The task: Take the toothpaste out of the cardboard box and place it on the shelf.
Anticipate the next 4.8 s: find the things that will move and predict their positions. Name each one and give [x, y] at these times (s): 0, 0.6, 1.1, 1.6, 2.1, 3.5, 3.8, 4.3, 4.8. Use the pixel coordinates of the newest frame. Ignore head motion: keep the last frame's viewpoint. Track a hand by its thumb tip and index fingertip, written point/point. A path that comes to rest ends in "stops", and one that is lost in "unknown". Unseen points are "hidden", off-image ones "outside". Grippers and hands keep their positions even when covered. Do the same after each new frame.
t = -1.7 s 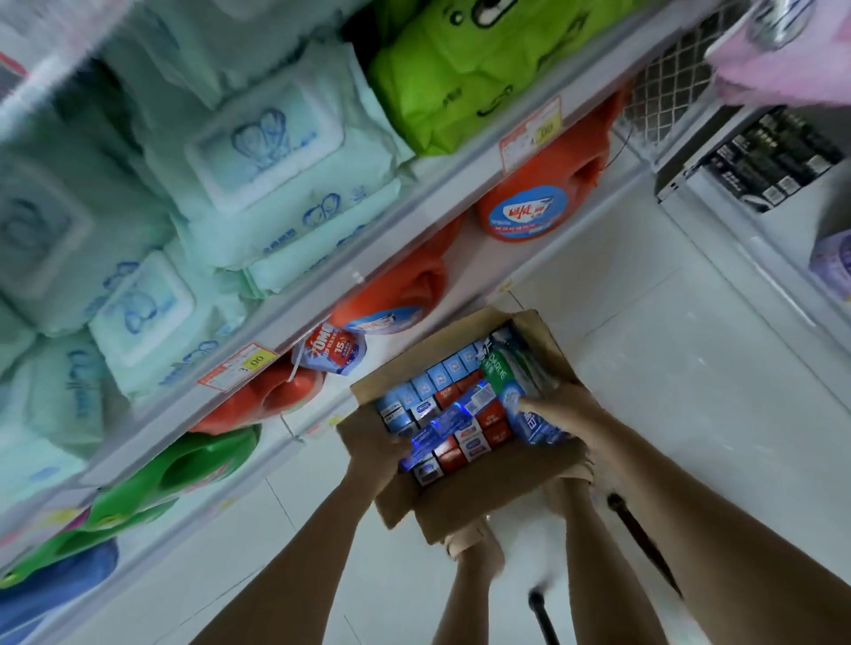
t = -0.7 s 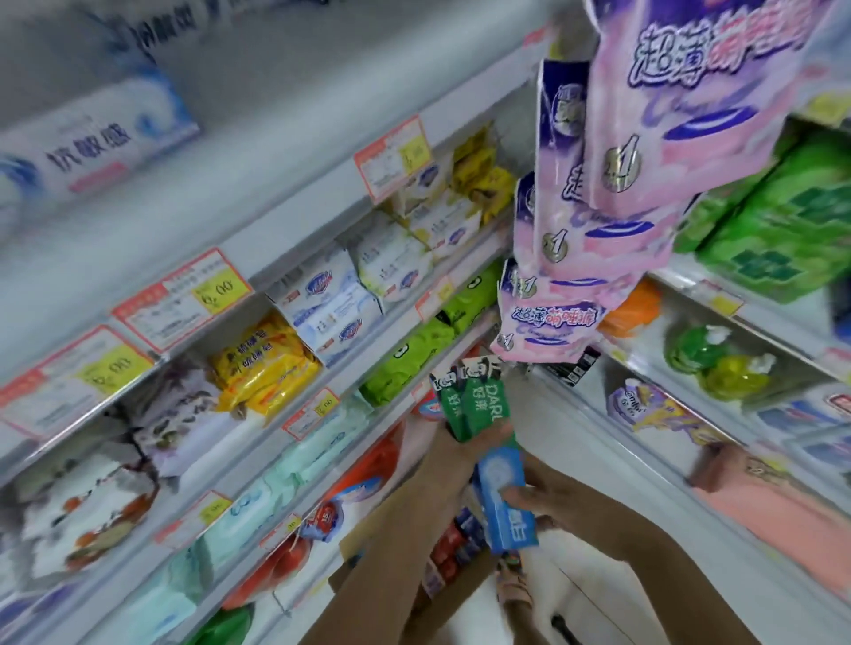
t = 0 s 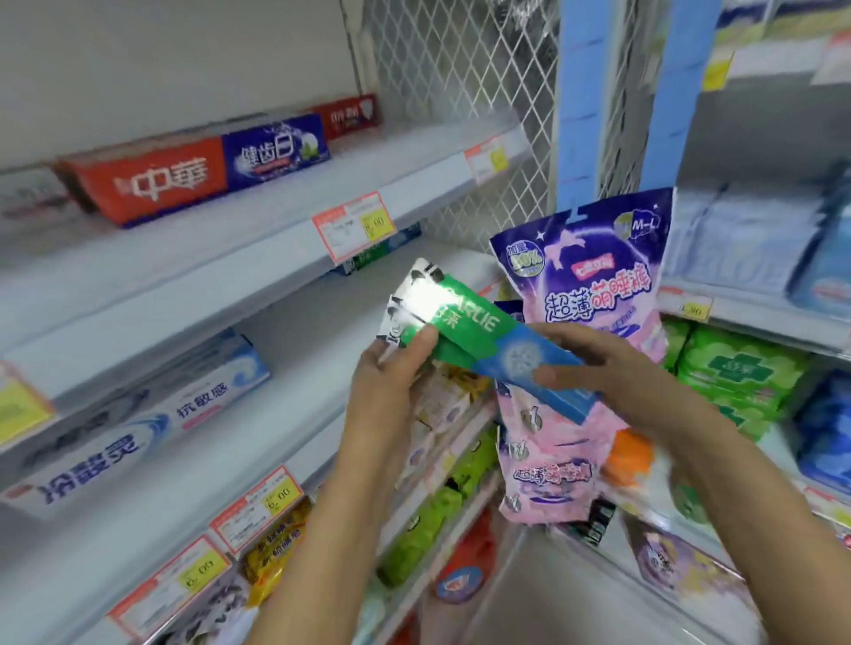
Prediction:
green and blue Darlie toothpaste boxes: [489, 343] [397, 311] [376, 295] [389, 256] [399, 249] hidden hidden hidden hidden
left hand: [439, 333]/[424, 337] [382, 338]/[353, 344] [374, 311]/[312, 310] [387, 265]/[328, 279] [391, 261]/[327, 264] outside outside outside outside
right hand: [531, 394]/[516, 343] [430, 305]/[395, 271] [425, 274]/[429, 259] [440, 266]/[437, 266] [442, 265]/[436, 265] [477, 640]/[493, 640] outside outside outside

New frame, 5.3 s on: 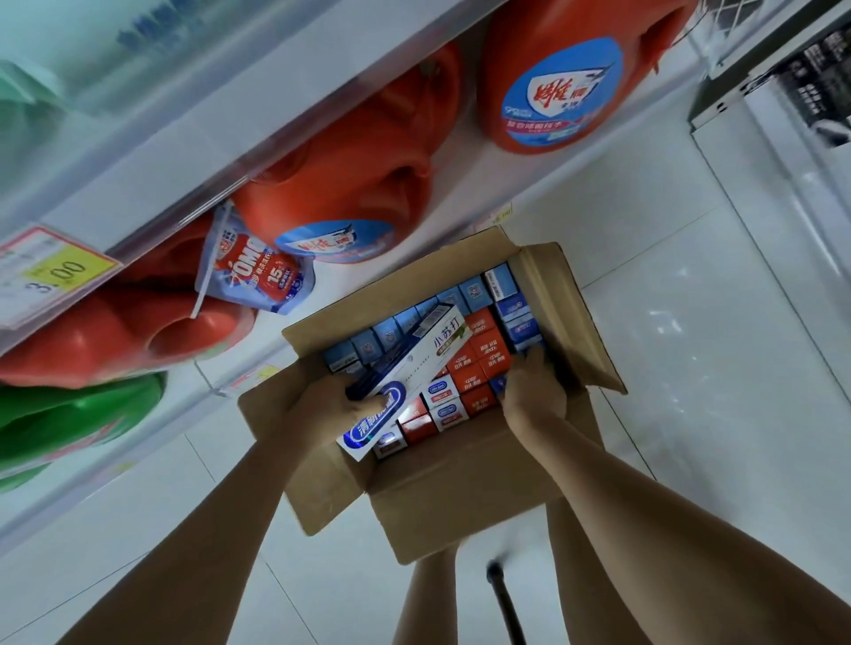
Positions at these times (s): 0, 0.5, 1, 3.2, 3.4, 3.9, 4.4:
white and blue baking soda toothpaste box: [403, 379] [390, 378] [376, 390] hidden hidden hidden hidden
left hand: [388, 398]/[371, 399] [390, 401]/[373, 398] [371, 417]/[360, 411] unknown
right hand: [505, 380]/[519, 351] [494, 321]/[527, 295] [500, 316]/[506, 314] unknown

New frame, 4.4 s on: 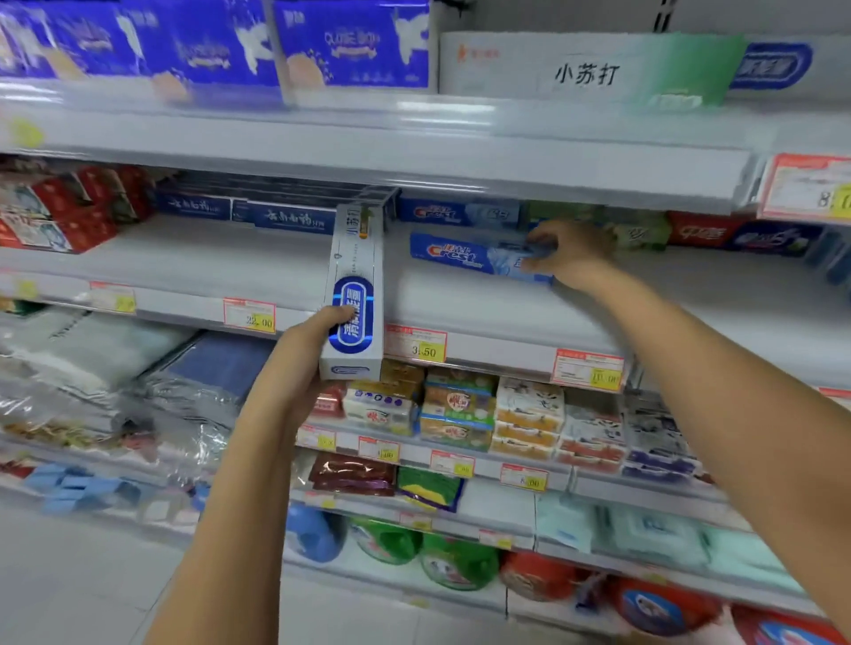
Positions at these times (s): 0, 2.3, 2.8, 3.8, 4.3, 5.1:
white and blue baking soda toothpaste box: [355, 289] outside outside outside [838, 76] outside
left hand: [359, 312]/[370, 321] [789, 319]/[782, 274] outside [808, 81]/[757, 55] [783, 83]/[750, 57] outside
right hand: [520, 267]/[527, 243] outside outside outside outside outside

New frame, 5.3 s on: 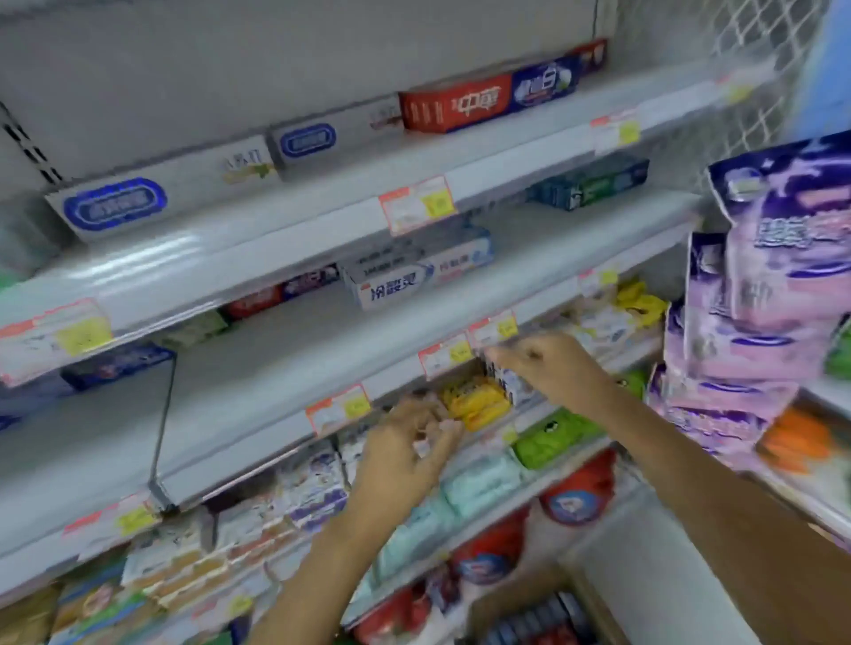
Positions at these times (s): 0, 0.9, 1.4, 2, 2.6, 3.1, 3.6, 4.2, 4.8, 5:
blue Crest toothpaste box: hidden hidden hidden hidden hidden outside outside [576, 634] [598, 559] [601, 554]
green and blue Crest toothpaste box: hidden hidden hidden hidden hidden outside outside outside [570, 553] [557, 545]
left hand: [457, 419]/[436, 452] [521, 639]/[515, 635] outside outside outside outside outside outside [560, 528]/[575, 543] [542, 513]/[556, 525]
right hand: [484, 349]/[538, 377] outside outside outside outside outside outside [569, 615]/[572, 639] [563, 558]/[561, 551] [578, 543]/[577, 560]

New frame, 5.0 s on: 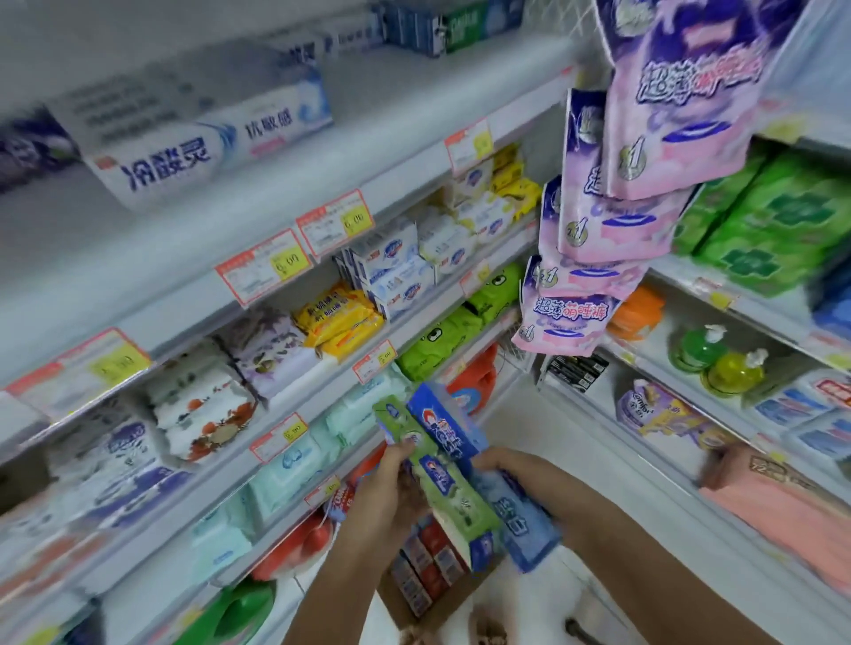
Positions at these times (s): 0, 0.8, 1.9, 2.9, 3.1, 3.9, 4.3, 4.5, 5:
blue Crest toothpaste box: [484, 476] [319, 414] outside outside outside outside outside outside outside
green and blue Crest toothpaste box: [436, 481] outside outside outside outside outside outside outside outside
left hand: [422, 441]/[437, 451] [54, 564]/[82, 557] outside outside outside outside outside outside outside
right hand: [460, 469]/[459, 489] [240, 372]/[248, 424] outside outside outside outside outside outside outside

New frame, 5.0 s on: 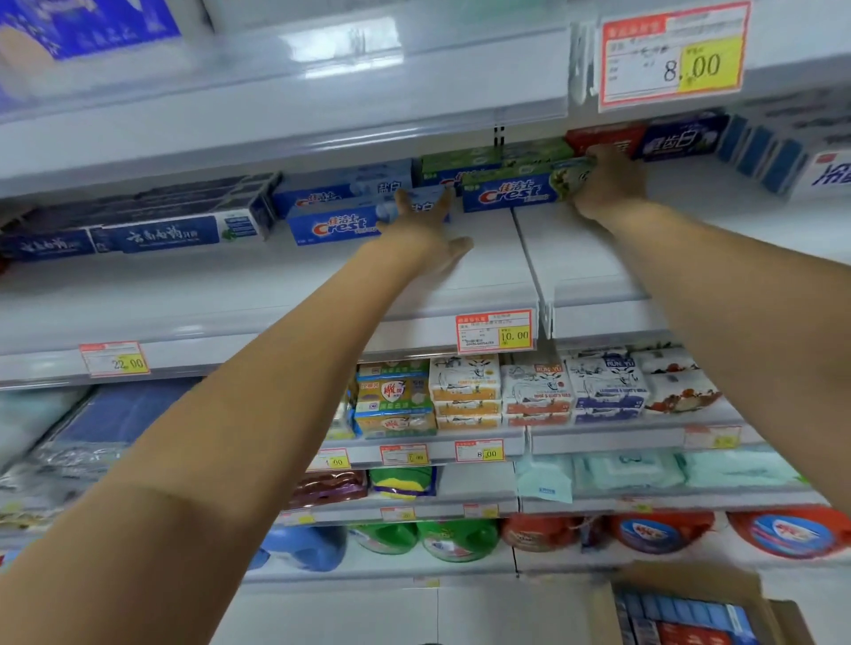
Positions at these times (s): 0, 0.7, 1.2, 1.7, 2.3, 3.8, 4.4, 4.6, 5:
blue Crest toothpaste box: [371, 217] [348, 205] [347, 204] [346, 204] [345, 206] [342, 203] hidden hidden hidden
green and blue Crest toothpaste box: [527, 186] [506, 181] [501, 184] [499, 184] [500, 184] [503, 181] [599, 190] hidden hidden
left hand: [469, 237]/[447, 185] [439, 221]/[417, 177] [436, 222]/[420, 173] [433, 220]/[410, 172] [420, 211]/[416, 166] [437, 220]/[413, 168] outside/[824, 487] outside/[833, 581] [756, 604]/[741, 588]
right hand: [576, 183]/[586, 159] [532, 187]/[562, 171] [530, 189]/[552, 168] [533, 187]/[551, 174] [538, 185]/[557, 175] [543, 183]/[557, 167] outside outside outside

